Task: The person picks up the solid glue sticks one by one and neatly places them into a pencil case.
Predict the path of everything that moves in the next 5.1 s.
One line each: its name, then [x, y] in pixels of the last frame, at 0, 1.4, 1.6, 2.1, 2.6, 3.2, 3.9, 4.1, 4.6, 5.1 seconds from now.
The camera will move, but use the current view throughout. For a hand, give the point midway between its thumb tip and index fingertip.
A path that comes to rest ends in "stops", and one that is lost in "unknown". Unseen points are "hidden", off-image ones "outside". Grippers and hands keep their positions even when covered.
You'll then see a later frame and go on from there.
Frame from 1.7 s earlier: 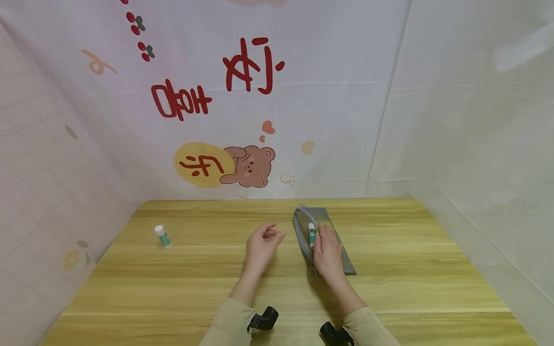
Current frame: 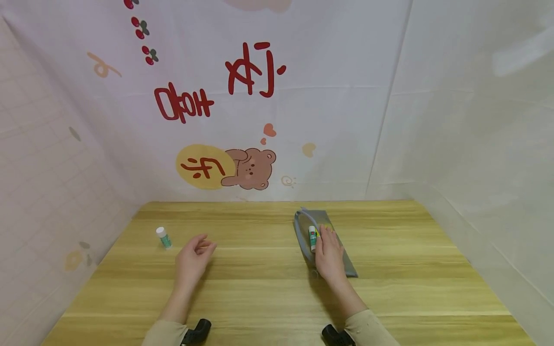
green and white glue stick: [164, 238] [164, 238] [164, 238] [164, 238] [165, 239] [165, 239] [177, 239] [181, 240] [190, 241] [204, 241]
left hand: [210, 241] [150, 236] [150, 234] [156, 234] [160, 235] [161, 236] [173, 236] [177, 236] [188, 236] [201, 235]

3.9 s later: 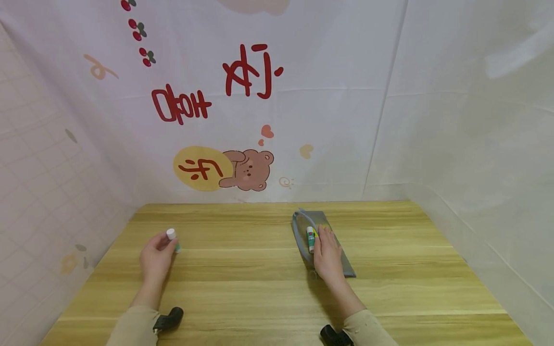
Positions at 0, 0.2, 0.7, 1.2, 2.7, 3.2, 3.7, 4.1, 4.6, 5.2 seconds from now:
green and white glue stick: [175, 240] [178, 241] [188, 242] [201, 242] [256, 239] [274, 238] [288, 237] [295, 238] [304, 241] [306, 241]
left hand: [171, 238] [175, 238] [185, 238] [199, 236] [255, 233] [274, 233] [289, 232] [297, 233] [298, 236] [300, 236]

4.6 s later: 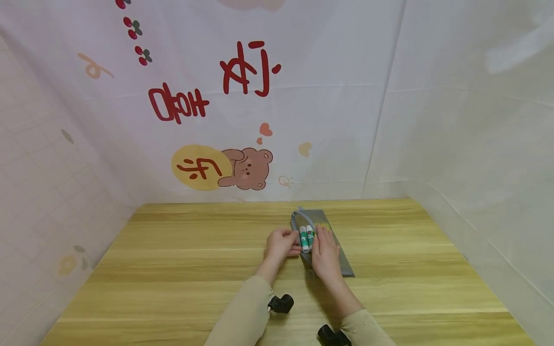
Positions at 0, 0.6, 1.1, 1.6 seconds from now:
left hand: [298, 234] [300, 234] [288, 231] [281, 235]
right hand: [318, 233] [315, 235] [306, 243] [307, 249]

